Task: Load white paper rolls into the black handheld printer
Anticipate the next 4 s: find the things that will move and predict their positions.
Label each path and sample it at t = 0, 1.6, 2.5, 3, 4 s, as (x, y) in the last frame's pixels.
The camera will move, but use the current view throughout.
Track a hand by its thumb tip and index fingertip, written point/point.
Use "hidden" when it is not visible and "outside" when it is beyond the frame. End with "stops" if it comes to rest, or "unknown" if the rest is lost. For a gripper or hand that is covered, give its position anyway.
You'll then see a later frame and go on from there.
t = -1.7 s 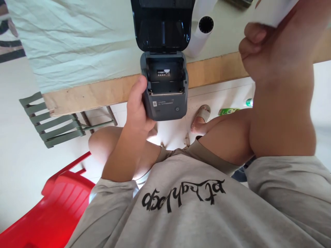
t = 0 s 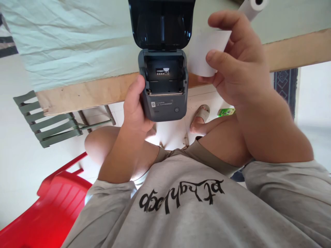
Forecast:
black handheld printer: (163, 72) (164, 73) (161, 69) hidden (165, 84)
white paper roll with wide black core: (207, 52) (190, 54) (160, 89) hidden hidden
left hand: (140, 72)/(160, 76) (142, 71)/(161, 75) (161, 92)/(153, 71) unknown
right hand: (211, 56)/(213, 20) (191, 76)/(185, 25) (173, 115)/(171, 103) (192, 31)/(181, 30) (173, 87)/(163, 52)

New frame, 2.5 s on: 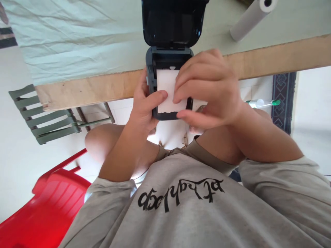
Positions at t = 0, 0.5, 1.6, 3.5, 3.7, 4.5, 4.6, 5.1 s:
black handheld printer: (170, 66) hidden (172, 82) (174, 70) (161, 65) (159, 67) (161, 66) (168, 66)
white paper roll with wide black core: (168, 86) hidden hidden hidden hidden (206, 27) stops
white paper roll with narrow core: (252, 19) (252, 19) (252, 19) (252, 19) (252, 19) (252, 19) (256, 15) (268, 16)
right hand: (180, 113)/(178, 101) (205, 28)/(191, 27) (181, 85)/(173, 49) unknown

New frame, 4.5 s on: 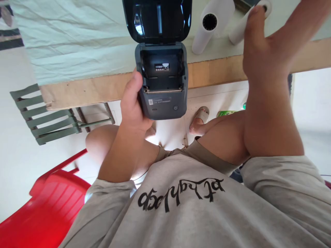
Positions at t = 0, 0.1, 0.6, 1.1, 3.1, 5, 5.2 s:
black handheld printer: (161, 68) (163, 67) (170, 67) (173, 78) (169, 79) (180, 71) (181, 70)
white paper roll with narrow core: (246, 25) (251, 21) (261, 23) (185, 62) hidden (179, 88) (180, 92)
left hand: (136, 70)/(156, 67) (135, 68)/(159, 68) (143, 70)/(163, 69) (151, 68)/(169, 69) (146, 70)/(165, 70) (165, 80)/(172, 78) (168, 81)/(174, 72)
right hand: (253, 22)/outside (239, 41)/outside (277, 9)/outside (194, 77)/(189, 47) (176, 90)/(174, 48) (188, 81)/(185, 81) (185, 91)/(182, 80)

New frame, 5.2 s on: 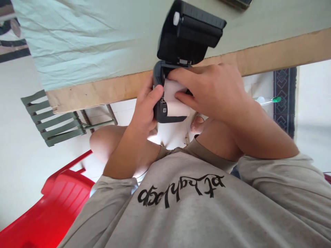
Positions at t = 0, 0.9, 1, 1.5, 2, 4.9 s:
black handheld printer: (173, 70) (153, 68) (153, 69) (154, 68) (155, 69) (158, 82)
white paper roll with narrow core: (175, 91) (244, 18) (239, 19) (230, 34) stops
left hand: (161, 81)/(167, 72) (130, 71)/(152, 75) (131, 72)/(151, 75) (135, 70)/(153, 72) (132, 72)/(151, 73) (151, 81)/(151, 70)
right hand: (179, 90)/(176, 79) (228, 41)/(239, 13) (225, 45)/(238, 6) (187, 53)/(196, 1) unknown

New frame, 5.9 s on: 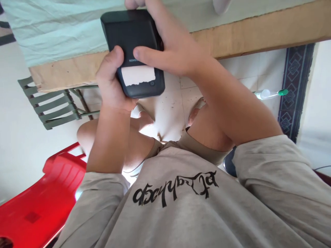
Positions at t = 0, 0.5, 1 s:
black handheld printer: (134, 54) (131, 29) hidden
right hand: (140, 56)/(129, 15) (140, 18)/outside unknown

